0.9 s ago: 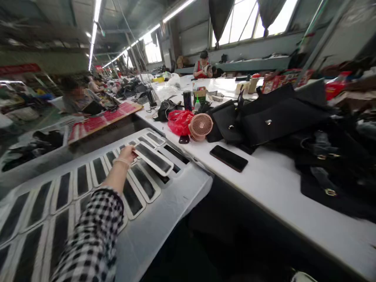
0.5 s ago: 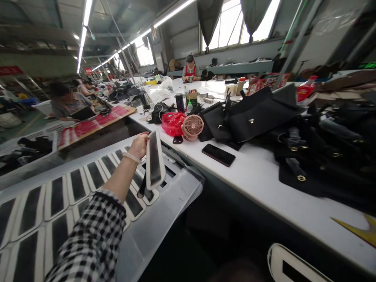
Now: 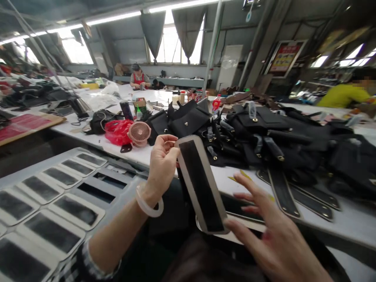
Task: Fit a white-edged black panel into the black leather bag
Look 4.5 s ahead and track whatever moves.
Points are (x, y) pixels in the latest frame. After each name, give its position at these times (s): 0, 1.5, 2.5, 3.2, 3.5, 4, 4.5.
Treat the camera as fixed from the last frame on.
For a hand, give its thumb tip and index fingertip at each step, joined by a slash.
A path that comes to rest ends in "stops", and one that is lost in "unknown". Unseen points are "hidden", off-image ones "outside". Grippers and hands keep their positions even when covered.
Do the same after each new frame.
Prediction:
white-edged black panel: (201, 185) (260, 215) (241, 225) (243, 226) (244, 225) (245, 229) (246, 228)
black leather bag: (238, 231) hidden (240, 251) (246, 261) (246, 264) (239, 266) (236, 266)
right hand: (235, 215)/(243, 180) (266, 227)/(260, 199) (239, 236)/(225, 220) (222, 224)/(207, 216) (217, 228)/(205, 216) stops

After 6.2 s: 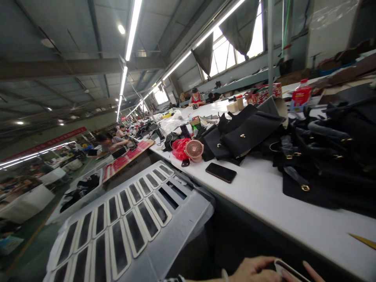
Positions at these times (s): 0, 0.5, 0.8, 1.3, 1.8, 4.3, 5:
white-edged black panel: (294, 274) outside outside outside outside outside outside
left hand: (283, 277)/(288, 268) (280, 271)/(278, 249) outside unknown

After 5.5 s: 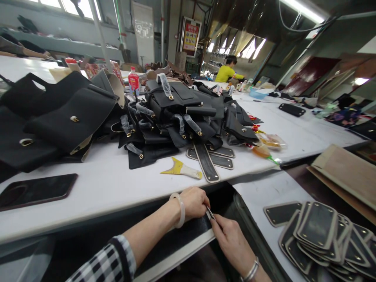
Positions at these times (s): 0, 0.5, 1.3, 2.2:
black leather bag: (170, 235) (170, 240) (166, 227) (176, 228)
left hand: (203, 209)/(211, 212) (204, 217)/(212, 215) (201, 270)/(197, 234) (154, 238)/(160, 220)
right hand: (210, 217)/(210, 232) (214, 219)/(211, 226) (210, 215)/(200, 208) (191, 216)/(186, 203)

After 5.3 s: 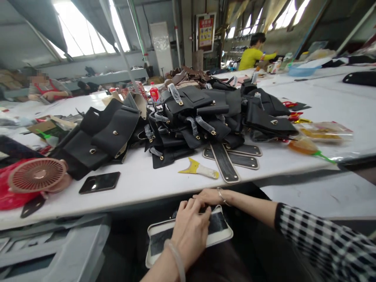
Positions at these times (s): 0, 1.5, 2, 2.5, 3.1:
white-edged black panel: (190, 235) (194, 236) (182, 241) (176, 245) (190, 237)
black leather bag: (188, 222) (190, 231) (178, 238) (172, 241) (188, 227)
left hand: (207, 223)/(213, 213) (165, 217)/(171, 228) unknown
right hand: (191, 203)/(197, 207) (167, 215)/(173, 229) (155, 225)/(162, 240) (146, 232)/(146, 238) (181, 221)/(174, 217)

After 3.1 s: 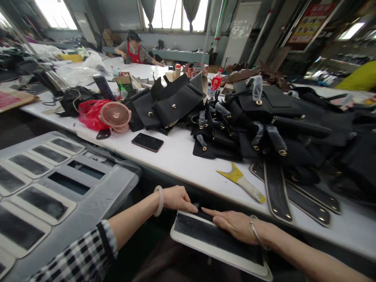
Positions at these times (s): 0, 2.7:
white-edged black panel: (219, 240) (212, 234)
black leather bag: (219, 229) (211, 253)
left hand: (197, 212)/(190, 214) (249, 258)/(248, 258)
right hand: (214, 219)/(203, 209) (270, 274)/(250, 265)

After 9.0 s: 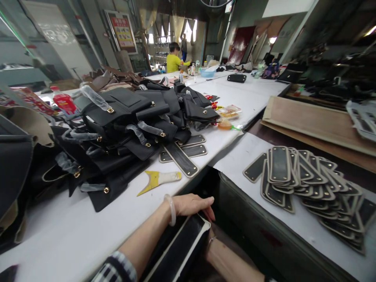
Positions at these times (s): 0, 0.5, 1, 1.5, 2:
white-edged black panel: (179, 249) (180, 246) (185, 221) (179, 246) (182, 241)
black leather bag: (172, 239) (172, 236) (175, 224) (170, 239) (172, 233)
yellow scraper tool: (160, 179) (160, 179) (160, 179) (156, 174) (235, 238)
left hand: (215, 198)/(215, 224) (220, 215)/(213, 230) (213, 228)/(210, 225) (202, 231)/(212, 222) (206, 234)/(216, 215)

